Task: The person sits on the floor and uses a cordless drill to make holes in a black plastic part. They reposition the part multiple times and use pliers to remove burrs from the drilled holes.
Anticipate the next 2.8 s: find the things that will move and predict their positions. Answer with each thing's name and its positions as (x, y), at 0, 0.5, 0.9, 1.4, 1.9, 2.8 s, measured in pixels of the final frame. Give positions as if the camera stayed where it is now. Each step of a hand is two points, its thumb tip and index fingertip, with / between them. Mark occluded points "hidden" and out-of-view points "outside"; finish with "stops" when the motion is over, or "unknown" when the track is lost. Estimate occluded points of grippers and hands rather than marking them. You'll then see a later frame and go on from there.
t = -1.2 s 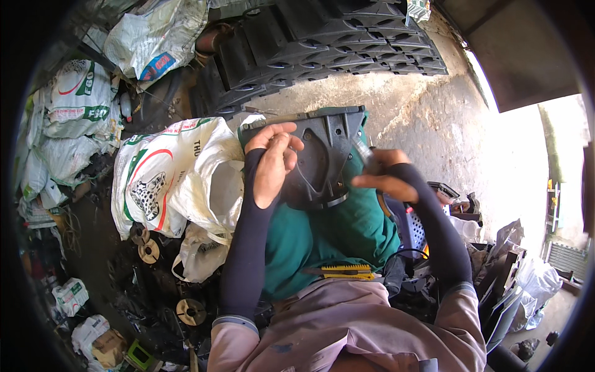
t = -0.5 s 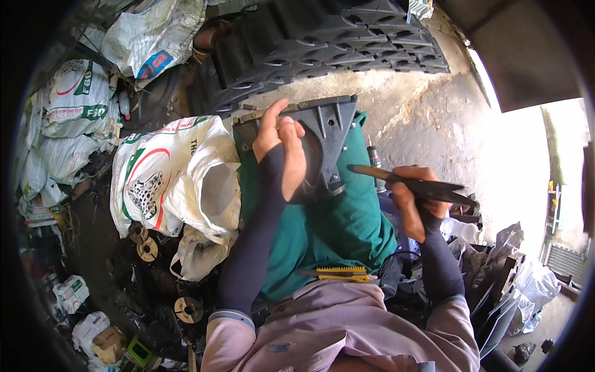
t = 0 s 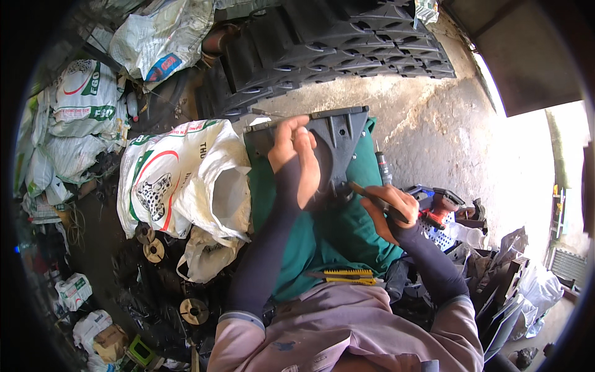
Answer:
black triangular plastic part: (318, 151) (318, 151) (307, 147) (303, 152) stops
long-nose pliers: (383, 202) (412, 173) (334, 162) (316, 176) (348, 147) (320, 160)
left hand: (302, 131)/(305, 121) (305, 151)/(316, 148) (298, 155)/(314, 150) (298, 159)/(315, 154) (286, 165)/(299, 160) (269, 196)/(275, 187)
right hand: (369, 198)/(369, 187) (398, 179)/(398, 169) (325, 187)/(336, 170) (320, 185)/(316, 168) (336, 162)/(342, 155) (335, 163)/(335, 158)

